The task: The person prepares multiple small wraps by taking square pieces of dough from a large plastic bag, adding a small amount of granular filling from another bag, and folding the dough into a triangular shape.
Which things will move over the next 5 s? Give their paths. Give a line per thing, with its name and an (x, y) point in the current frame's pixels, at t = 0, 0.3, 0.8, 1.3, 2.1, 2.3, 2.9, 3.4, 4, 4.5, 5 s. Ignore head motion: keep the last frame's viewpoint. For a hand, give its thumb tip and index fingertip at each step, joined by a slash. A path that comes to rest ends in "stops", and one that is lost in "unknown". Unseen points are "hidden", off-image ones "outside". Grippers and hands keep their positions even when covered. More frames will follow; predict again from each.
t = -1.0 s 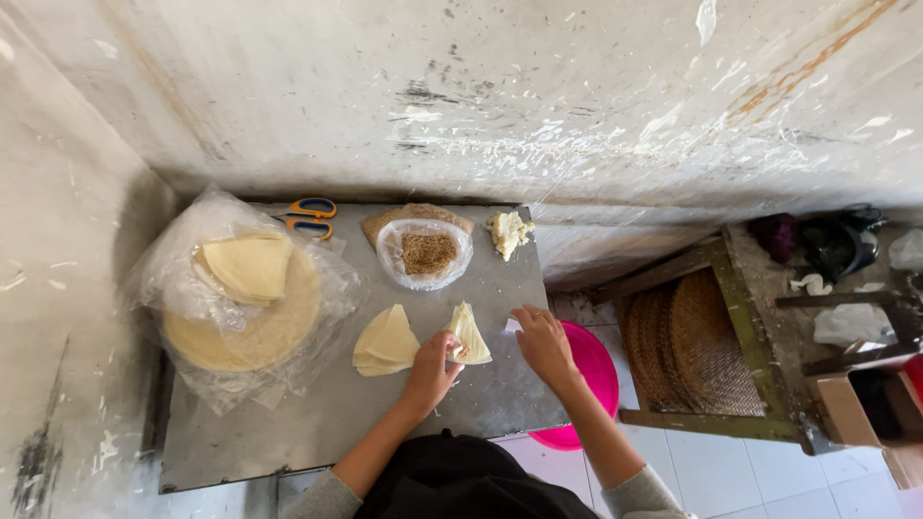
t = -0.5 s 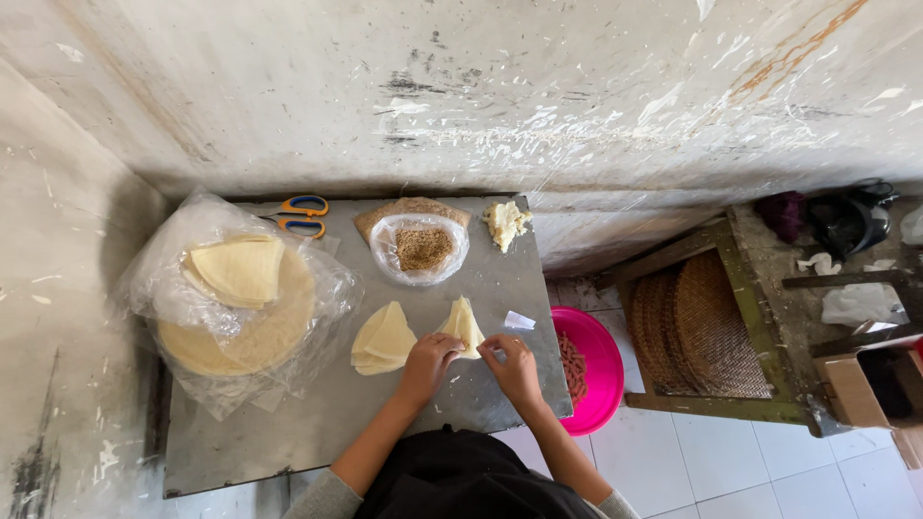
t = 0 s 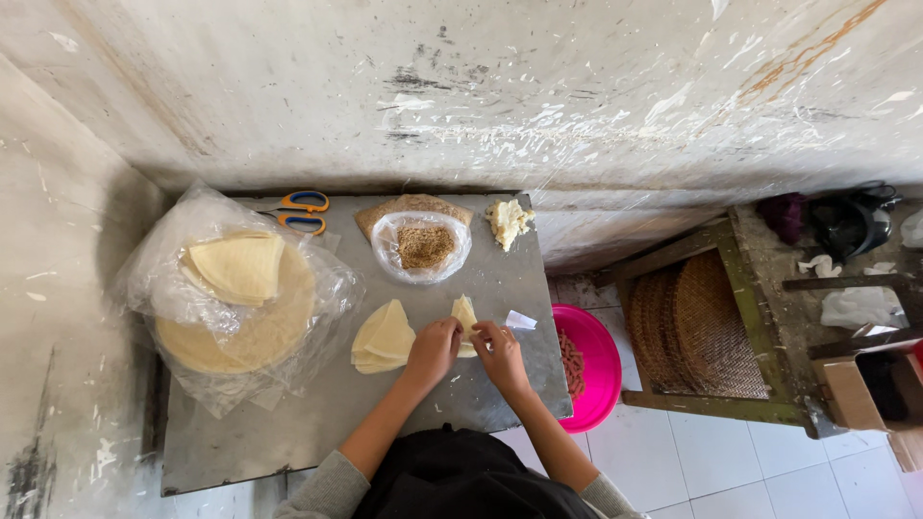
thin triangular dough wrapper with filling: (464, 327) (465, 326) (466, 329) (464, 325) (477, 321) (480, 320) (603, 340) hidden hidden hidden hidden
left hand: (459, 336)/(456, 332) (457, 338)/(455, 335) (462, 334)/(455, 332) (462, 335)/(459, 334) (463, 353)/(450, 331) (464, 358)/(448, 341) (474, 344)/(468, 339) (457, 337)/(450, 325) (454, 338)/(448, 326) (450, 342)/(446, 330) (445, 344)/(444, 332)
right hand: (474, 339)/(476, 329) (478, 341)/(477, 336) (474, 338)/(482, 333) (474, 337)/(474, 331) (482, 333)/(473, 295) (487, 329)/(480, 291) (606, 330)/(623, 317) (529, 281)/(511, 246) (513, 303)/(493, 290) (495, 346)/(474, 316) (493, 352)/(468, 315)

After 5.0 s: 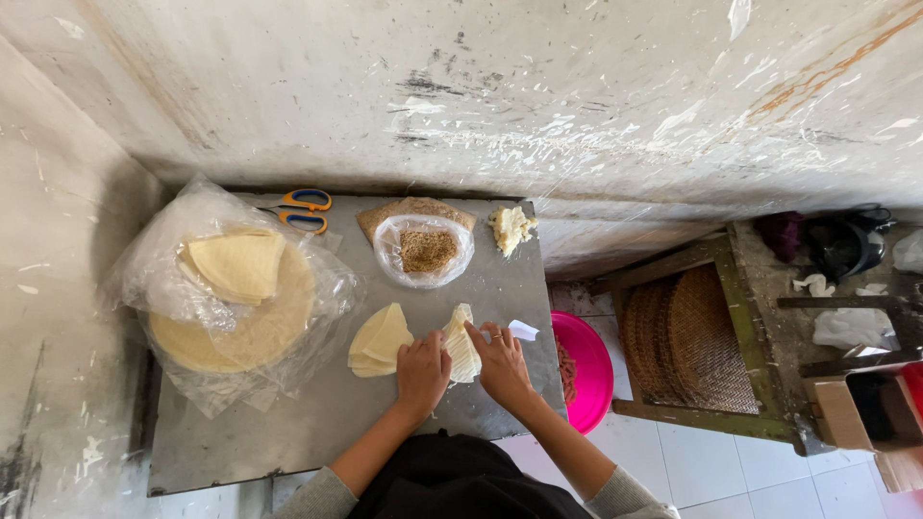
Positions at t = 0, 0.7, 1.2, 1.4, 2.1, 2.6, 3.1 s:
small white scoop: (524, 330) (524, 330) (524, 330) (524, 330) (507, 320) (417, 263) (422, 269)
right hand: (492, 360)/(468, 322) (493, 355)/(470, 314) (484, 360)/(456, 325) (494, 355)/(470, 315) (511, 326)/(537, 291) (432, 268)/(425, 229) (433, 270)/(439, 237)

